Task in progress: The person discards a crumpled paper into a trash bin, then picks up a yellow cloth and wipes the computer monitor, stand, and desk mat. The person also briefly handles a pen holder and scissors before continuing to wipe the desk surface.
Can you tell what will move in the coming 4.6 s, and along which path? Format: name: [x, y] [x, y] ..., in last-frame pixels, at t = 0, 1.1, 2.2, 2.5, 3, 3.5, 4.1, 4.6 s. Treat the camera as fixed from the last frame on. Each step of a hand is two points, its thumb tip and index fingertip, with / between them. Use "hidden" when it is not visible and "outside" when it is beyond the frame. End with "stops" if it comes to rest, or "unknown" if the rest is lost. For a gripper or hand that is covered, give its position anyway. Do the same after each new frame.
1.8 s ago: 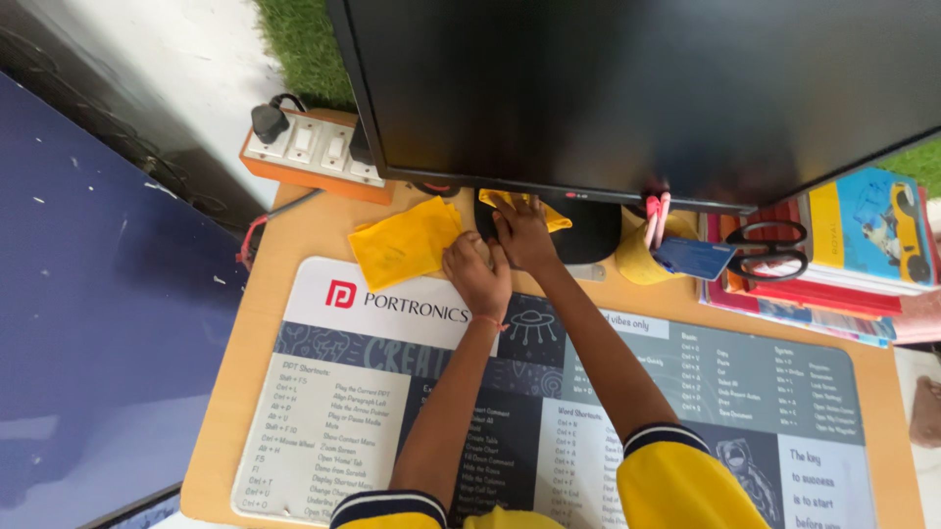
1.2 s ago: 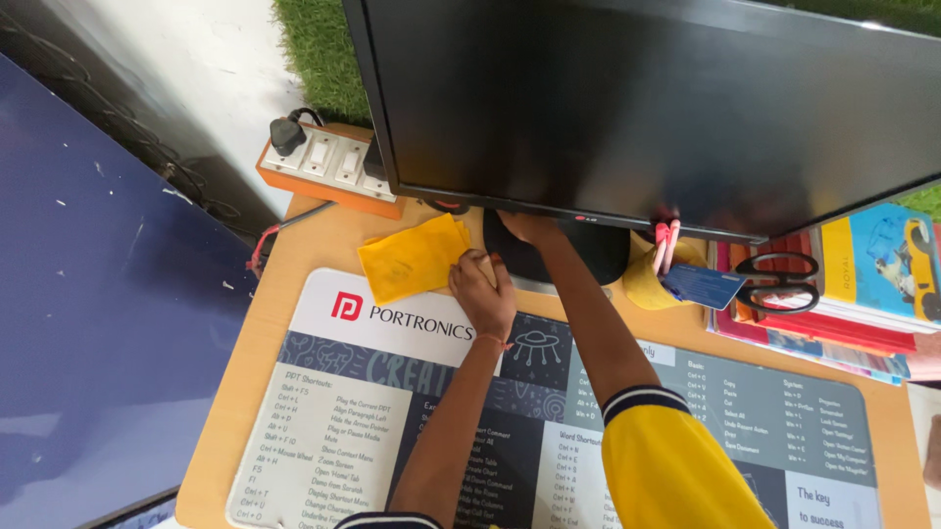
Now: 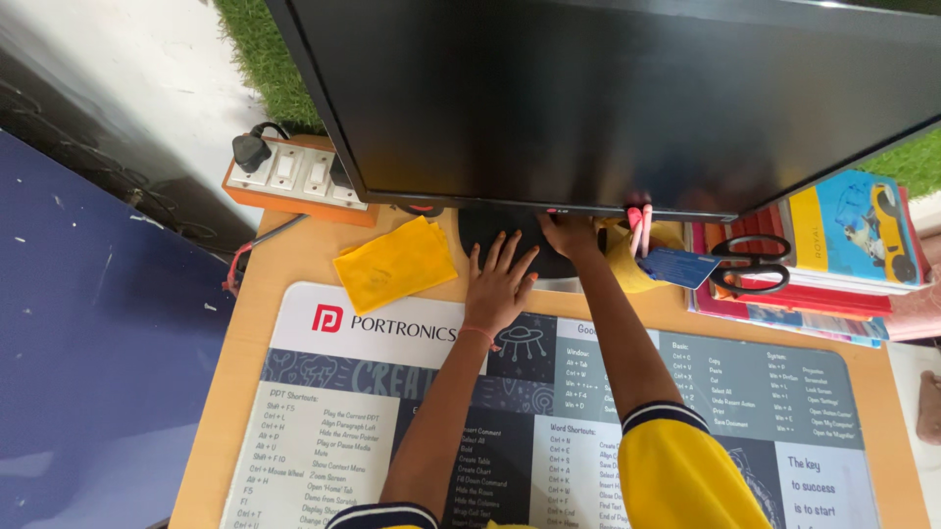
yellow cloth: [606, 223] [699, 187] [802, 24] outside outside outside hidden hidden
left hand: [533, 275]/[535, 247] [574, 228]/[584, 210] outside outside outside outside outside [883, 130]/outside
right hand: [539, 210]/[552, 202] [671, 214]/[691, 239] outside outside/[930, 1] outside outside [820, 161]/[803, 138] [726, 193]/[702, 194]

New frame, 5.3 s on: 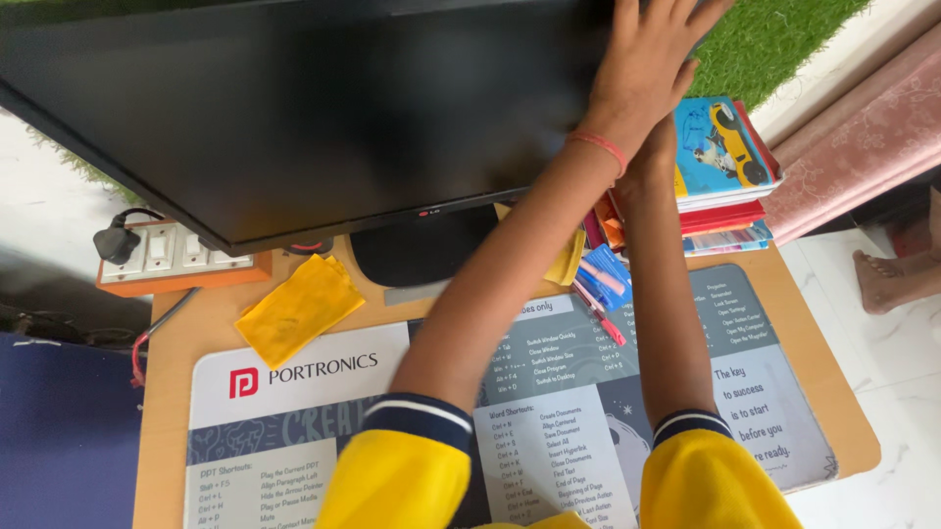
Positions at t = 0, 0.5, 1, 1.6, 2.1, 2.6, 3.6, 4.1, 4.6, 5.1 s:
yellow cloth: hidden [588, 23] [358, 37] [139, 102] [285, 220] [341, 238] [512, 208] [604, 195] [615, 65] [623, 49]
left hand: [686, 47]/outside [370, 32]/outside outside outside [95, 117]/outside [177, 179]/[104, 153] [431, 250]/[398, 216] [422, 250]/[402, 215] [348, 198]/[305, 171] [85, 200]/[70, 175]
right hand: [666, 89]/[635, 72] [535, 55]/[595, 7] [297, 17]/outside outside [215, 253]/[195, 232] [304, 272]/[282, 268] [499, 221]/[458, 225] [583, 215]/[554, 206] [586, 110]/[629, 77] [578, 77]/[642, 61]

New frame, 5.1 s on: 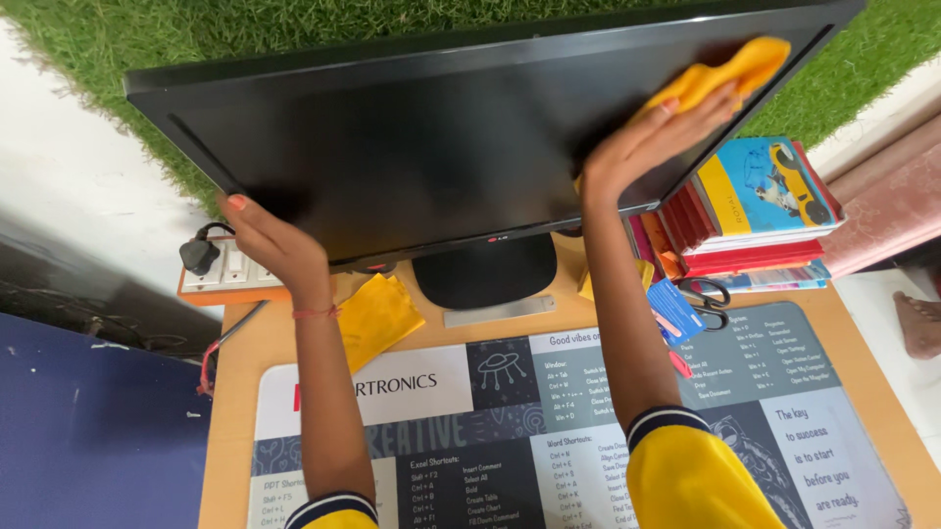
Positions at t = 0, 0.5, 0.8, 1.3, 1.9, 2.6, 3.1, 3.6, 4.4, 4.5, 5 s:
yellow cloth: [713, 81] [355, 101] [274, 167] [328, 225] [354, 252] [354, 244] [370, 208] [459, 166] [522, 120] [527, 117] [490, 232]
left hand: [236, 200]/[220, 179] [250, 197]/[247, 181] [262, 201]/[251, 176] [299, 239]/[292, 216] [324, 274]/[323, 255] [328, 269]/[328, 253] [329, 267]/[319, 252] [393, 262]/[369, 250] [430, 213]/[417, 185] [429, 212]/[415, 184] [421, 215]/[408, 187]
right hand: [669, 105]/[730, 92] [363, 139]/[360, 90] [271, 203]/[246, 158] [336, 246]/[302, 225] [368, 261]/[326, 253] [383, 252]/[356, 238] [404, 219]/[383, 208] [461, 191]/[463, 178] [511, 144]/[518, 118] [513, 135]/[524, 108] [493, 247]/[501, 239]

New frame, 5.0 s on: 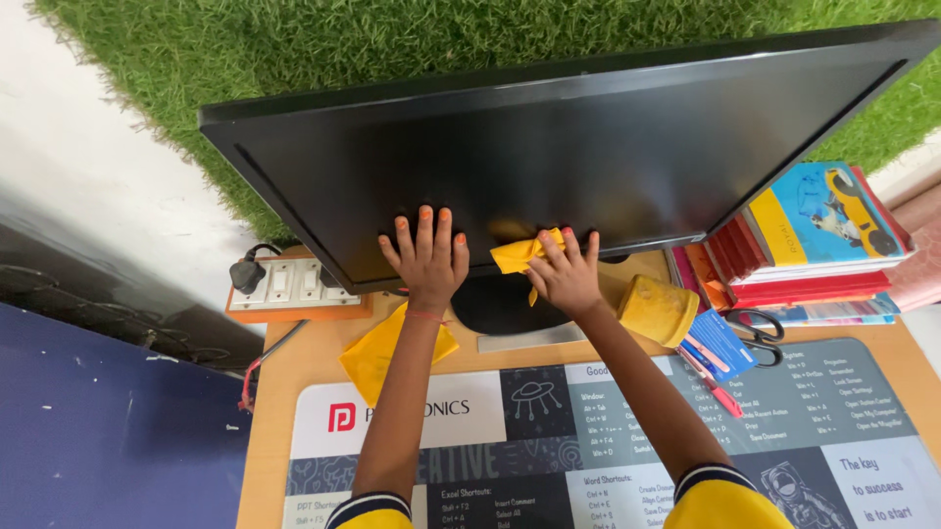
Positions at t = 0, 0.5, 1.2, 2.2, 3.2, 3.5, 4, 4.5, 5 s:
yellow cloth: [526, 254] [526, 167] [427, 224] [460, 248] [567, 223] [618, 201] [755, 123] [630, 251] [598, 396]
left hand: [457, 236]/[445, 209] [449, 253]/[427, 229] [448, 251]/[421, 218] [479, 262]/[451, 234] [589, 253]/[572, 211] [642, 241]/[626, 194] [756, 186]/[761, 126] [683, 305]/[662, 264] [585, 381]/[575, 377]
right hand: [529, 269]/[538, 261] [508, 188]/[521, 162] [457, 259]/[442, 232] [494, 274]/[487, 250] [558, 255]/[575, 217] [604, 239]/[633, 205] [712, 174]/[761, 137] [660, 314]/[665, 295] [633, 391]/[630, 381]

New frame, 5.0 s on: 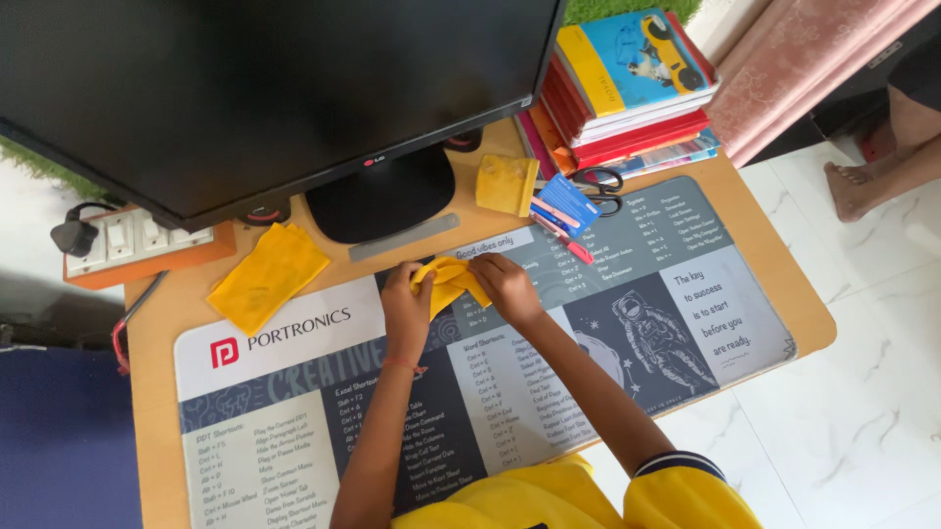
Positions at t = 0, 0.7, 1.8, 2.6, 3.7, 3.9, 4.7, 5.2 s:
yellow cloth: [450, 282] [430, 290] stops
yellow pen holder cup: [506, 185] [516, 181] [531, 203] [518, 201] stops
black-handled scissors: [591, 190] [591, 190] [591, 190] [591, 190] [591, 190] [591, 190] [611, 212] [607, 232]
bunch of pens with blue card: [563, 213] [563, 213] [549, 189] [539, 181] [533, 159] stops
left hand: [430, 269]/[422, 268] [513, 214]/[544, 173] [550, 231]/[520, 205] [516, 210]/[503, 170] [514, 194]/[508, 174] [502, 195]/[494, 173] [518, 198]/[517, 176] [535, 237]/[508, 169]
right hand: [477, 271]/[473, 262] [556, 265]/[595, 222] [547, 197]/[555, 162] [546, 208]/[574, 172] [604, 169]/[593, 173] [611, 174]/[599, 186] [617, 209]/[641, 193] [618, 230]/[644, 223]

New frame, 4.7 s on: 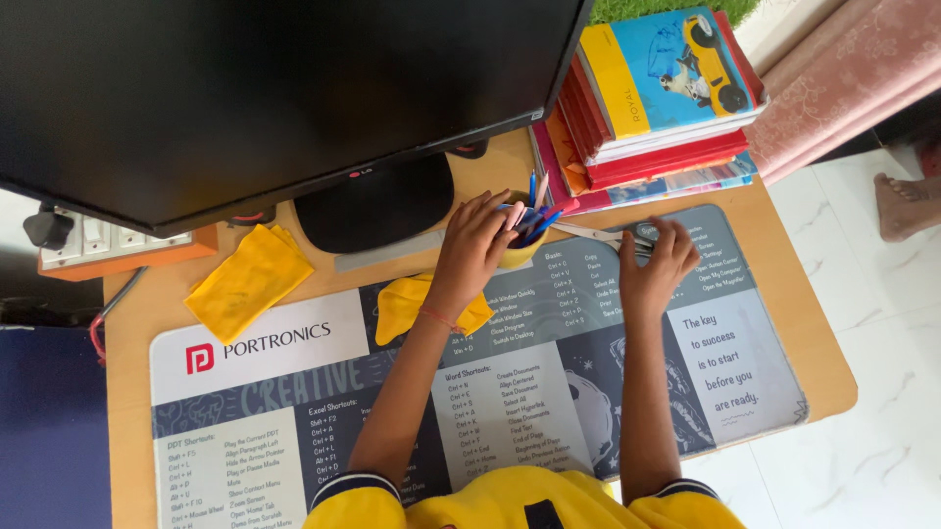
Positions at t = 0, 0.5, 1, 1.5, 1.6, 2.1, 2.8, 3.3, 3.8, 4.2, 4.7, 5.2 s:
yellow cloth: [416, 306] [416, 306] [416, 306] [416, 306] [416, 306] [416, 306] [539, 322] [596, 370] [608, 406] [662, 398] [692, 398] [664, 363]
yellow pen holder cup: [518, 235] [515, 233] [513, 230] [507, 222] [504, 217] [497, 199] stops
black-handled scissors: [620, 241] [615, 256] [690, 278] [552, 209] [556, 207] [558, 172] stops
left hand: [514, 232]/[514, 206] [531, 272]/[505, 197] [537, 265]/[490, 192] [531, 249]/[481, 195] [530, 241]/[477, 190] [491, 256]/[458, 209] [481, 352]/[477, 339] [550, 379]/[537, 359] [561, 423]/[584, 390] [621, 384]/[647, 323] [745, 369]/[736, 320] [638, 369]/[625, 336]
right hand: [627, 239]/[655, 226] [627, 259]/[656, 251] [720, 276]/[748, 245] [568, 176]/[575, 165] [579, 173]/[592, 158] [538, 280]/[544, 271] [591, 335]/[588, 330] [675, 374]/[667, 361] [685, 393]/[682, 378] [727, 373]/[729, 351] [830, 314]/[769, 316] [714, 336]/[715, 313]

